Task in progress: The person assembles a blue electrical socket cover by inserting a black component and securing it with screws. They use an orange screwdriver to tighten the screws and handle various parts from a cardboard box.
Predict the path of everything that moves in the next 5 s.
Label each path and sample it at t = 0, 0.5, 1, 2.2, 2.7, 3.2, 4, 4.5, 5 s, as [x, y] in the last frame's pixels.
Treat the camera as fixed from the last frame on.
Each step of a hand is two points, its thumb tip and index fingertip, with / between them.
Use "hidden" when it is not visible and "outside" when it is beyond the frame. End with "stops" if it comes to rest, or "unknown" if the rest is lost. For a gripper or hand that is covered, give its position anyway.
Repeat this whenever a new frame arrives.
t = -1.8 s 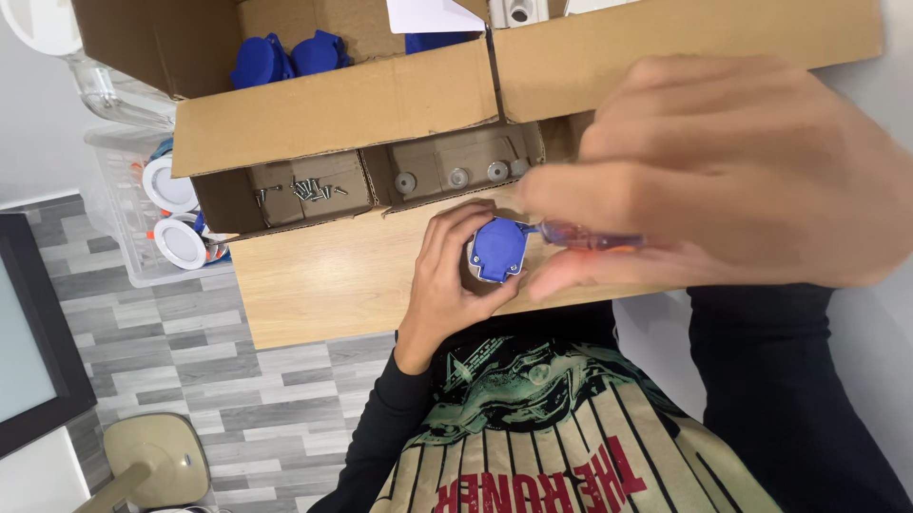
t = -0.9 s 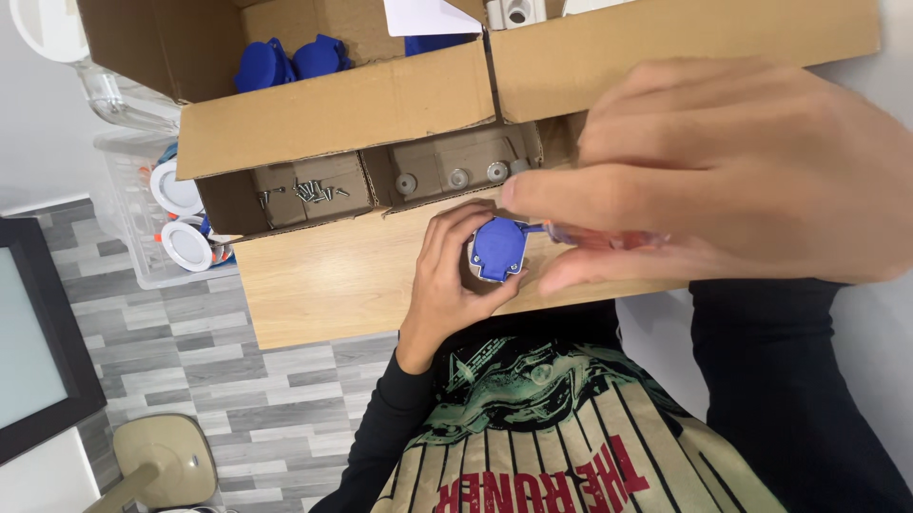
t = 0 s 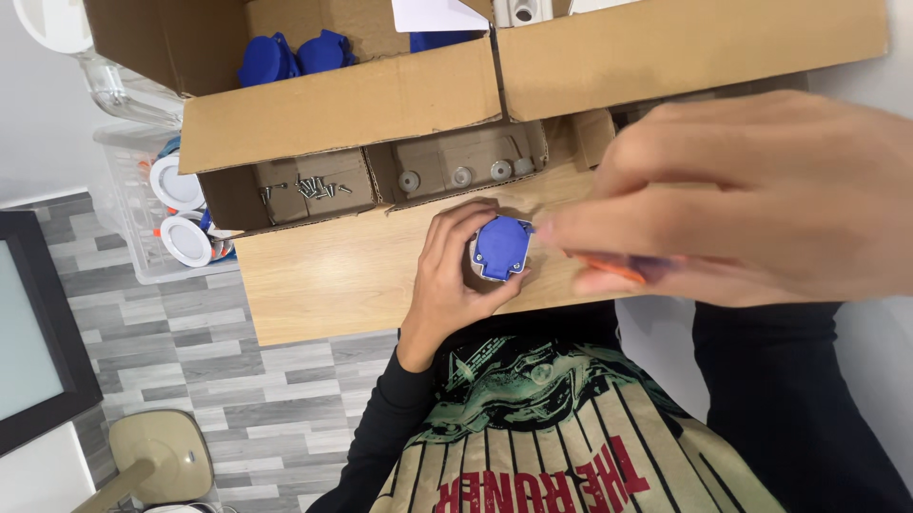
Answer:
orange-handled screwdriver: [606, 262] [657, 265] [582, 232] [697, 192] hidden hidden [674, 194] [668, 194] [665, 190]
assembled white socket with blue lid: [501, 248] [499, 249] [501, 249] [501, 249] [490, 254] [481, 260] [481, 261] [484, 259] [478, 266]
left hand: [531, 271]/[493, 216] [528, 269]/[492, 216] [529, 269]/[493, 215] [537, 276]/[487, 208] [516, 270]/[472, 215] [504, 272]/[466, 225] [499, 277]/[461, 228] [504, 282]/[456, 250] [501, 278]/[461, 238]
right hand: [610, 273]/[556, 236] [694, 229]/[548, 252] [578, 252]/[537, 208] [786, 251]/[799, 183] unknown

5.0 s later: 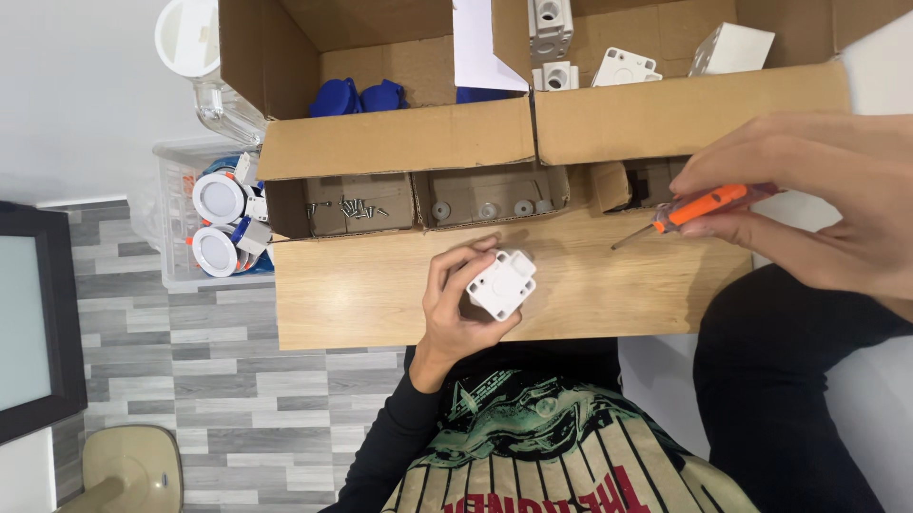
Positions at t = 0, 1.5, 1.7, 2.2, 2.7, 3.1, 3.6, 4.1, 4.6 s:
orange-handled screwdriver: [673, 217] [640, 233] [626, 245] [566, 254] [549, 260] [535, 267] [526, 263] [522, 260] [514, 230]
assembled white socket with blue lid: [501, 285] [373, 341] [284, 350] [219, 255] [198, 205] hidden hidden hidden hidden
blue socket cover with black insert: [334, 98] [334, 98] [334, 98] [334, 98] [334, 98] [334, 98] [333, 90] [331, 82] [388, 178]
left hand: [520, 300]/[489, 256] [395, 364]/[339, 323] [311, 375]/[250, 350] [208, 257]/[212, 249] [150, 190]/[151, 179] [300, 63]/[280, 34] [377, 78]/[346, 76] [357, 73]/[333, 75] [453, 159]/[438, 128]
right hand: [683, 229]/[677, 188] [677, 229]/[668, 224] [676, 241]/[690, 217] [587, 281]/[599, 257] [570, 288]/[583, 269] [569, 295]/[573, 280] [577, 290]/[580, 268] [571, 293]/[574, 267] [564, 282]/[576, 246]

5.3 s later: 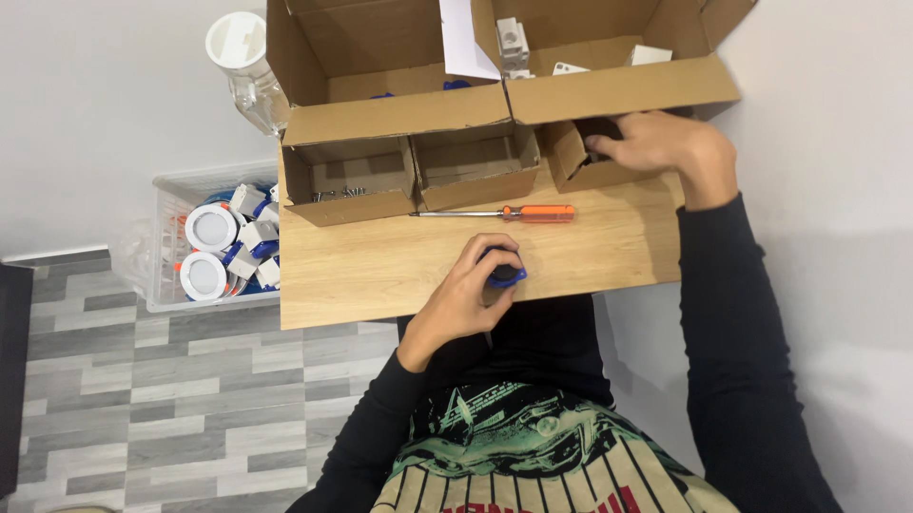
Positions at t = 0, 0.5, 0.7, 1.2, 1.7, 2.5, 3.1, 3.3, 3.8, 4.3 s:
black rubber gasket: hidden hidden hidden hidden [573, 217] [505, 247] [502, 250] stops
left hand: [513, 292]/[520, 267] [516, 285]/[517, 261] [517, 286]/[516, 262] [511, 289]/[513, 240] [497, 261]/[490, 231] [494, 271]/[500, 271] stops
right hand: [584, 141]/[610, 136] [607, 160]/[618, 158] [611, 157]/[621, 156] [611, 140]/[608, 135] [590, 213]/[582, 188] [522, 231]/[513, 223] [523, 264]/[521, 259] stops

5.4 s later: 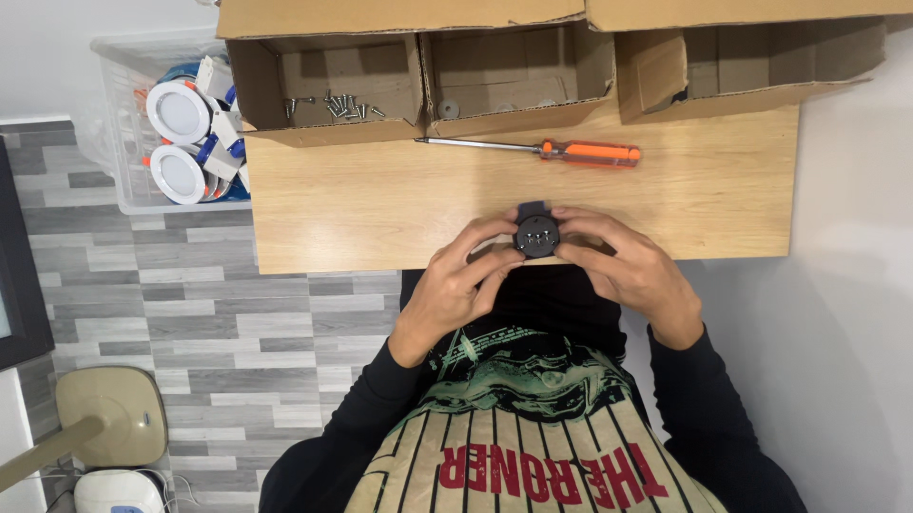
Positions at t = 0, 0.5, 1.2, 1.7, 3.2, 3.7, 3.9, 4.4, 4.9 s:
blue socket cover with black insert: [536, 234] [538, 236] [535, 239] [541, 237] [539, 223] [532, 235] [532, 237] [529, 242] [528, 253]
black rubber gasket: [536, 231] [538, 236] [535, 237] [541, 238] [539, 226] [534, 236] [533, 239] [533, 244] [531, 253]
left hand: [518, 256]/[527, 255] [547, 277]/[524, 208] [538, 260]/[530, 202] [543, 269]/[534, 202] [522, 241]/[519, 210] [533, 263]/[547, 191] [533, 265]/[543, 187] [530, 271]/[538, 200] [535, 281]/[540, 211]
right hand: [563, 242]/[552, 247] [577, 214]/[567, 201] [551, 218]/[548, 216] [562, 220]/[562, 211] [561, 232]/[565, 214] [555, 236]/[550, 217] [555, 249]/[547, 221] outside outside

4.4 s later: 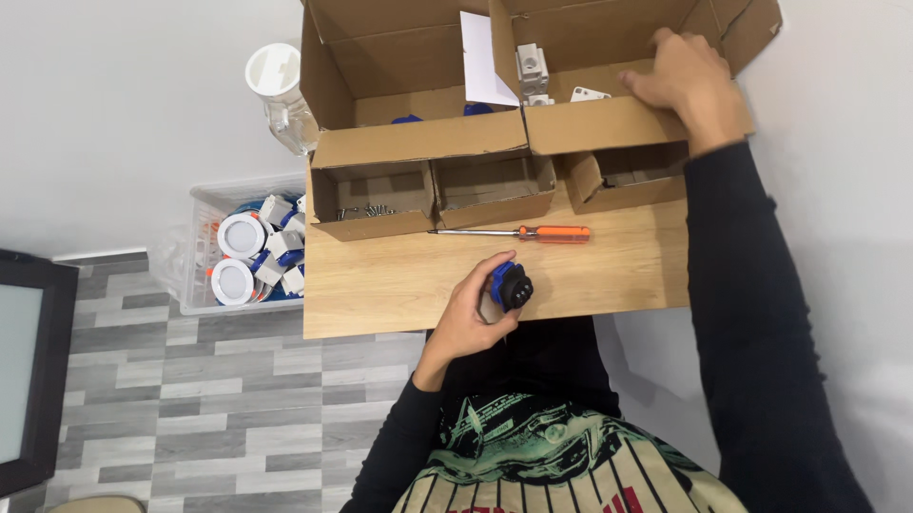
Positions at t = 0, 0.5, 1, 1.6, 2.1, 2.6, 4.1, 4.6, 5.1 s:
blue socket cover with black insert: [511, 285] [510, 292] [509, 288] [498, 276] [464, 262] [455, 267] [530, 283] stops
black rubber gasket: [514, 286] [513, 292] [512, 288] [501, 276] [467, 259] [458, 265] hidden hidden hidden
white plastic socket housing: [658, 67] [647, 52] [636, 37] [592, 221] [540, 267] [527, 286] [529, 298] stops
left hand: [515, 311]/[514, 255] [520, 317]/[516, 262] [519, 311]/[512, 258] [516, 302]/[495, 243] [484, 283]/[444, 235] [457, 282]/[428, 237] [543, 303]/[525, 264] [543, 304]/[522, 268] [547, 314]/[528, 259]
right hand: [622, 75]/[658, 42] [628, 99]/[667, 71] [632, 62]/[656, 35] [588, 246]/[619, 200] [533, 293]/[549, 257] [525, 311]/[531, 253] [526, 315]/[531, 253] [531, 309]/[531, 252] [520, 309]/[528, 254]

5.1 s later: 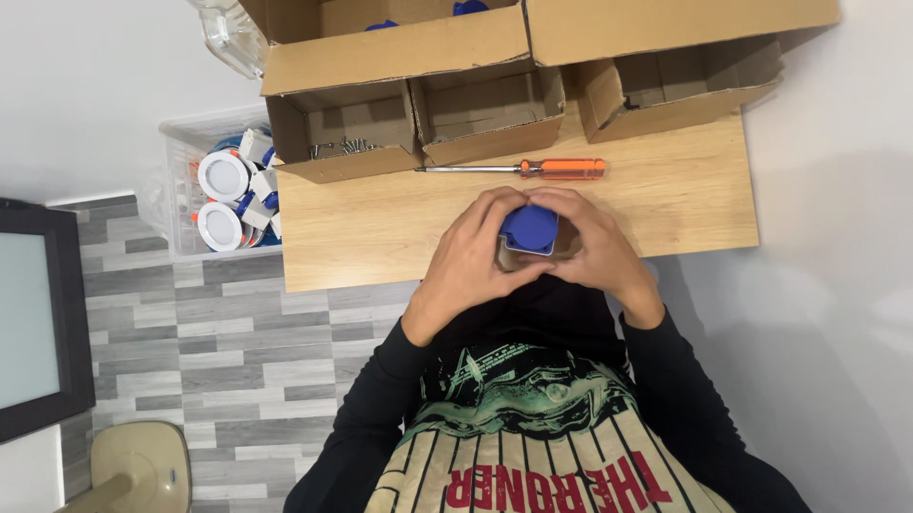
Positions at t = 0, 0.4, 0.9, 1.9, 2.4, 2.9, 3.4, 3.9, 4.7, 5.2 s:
blue socket cover with black insert: [529, 228] [527, 228] [525, 230] [522, 224] [540, 220] [554, 214] stops
white plastic socket housing: [529, 245] [527, 243] [527, 243] [524, 237] [531, 236] stops
small white round grommet: [439, 140] [439, 140] hidden hidden [484, 175] [499, 222] [505, 226] stops
left hand: [550, 267]/[529, 202] [539, 257]/[524, 205] [535, 200]/[515, 132] [549, 159]/[469, 138] [491, 187]/[508, 157] [509, 231]/[505, 212] [513, 236]/[510, 216] [509, 233]/[513, 225] [511, 230]/[514, 218] [507, 233]/[508, 212]
right hand: [520, 259]/[529, 196] [520, 256]/[522, 208] [521, 256]/[524, 207] [517, 258]/[522, 203] [531, 256]/[541, 197] [543, 254]/[562, 189] stops

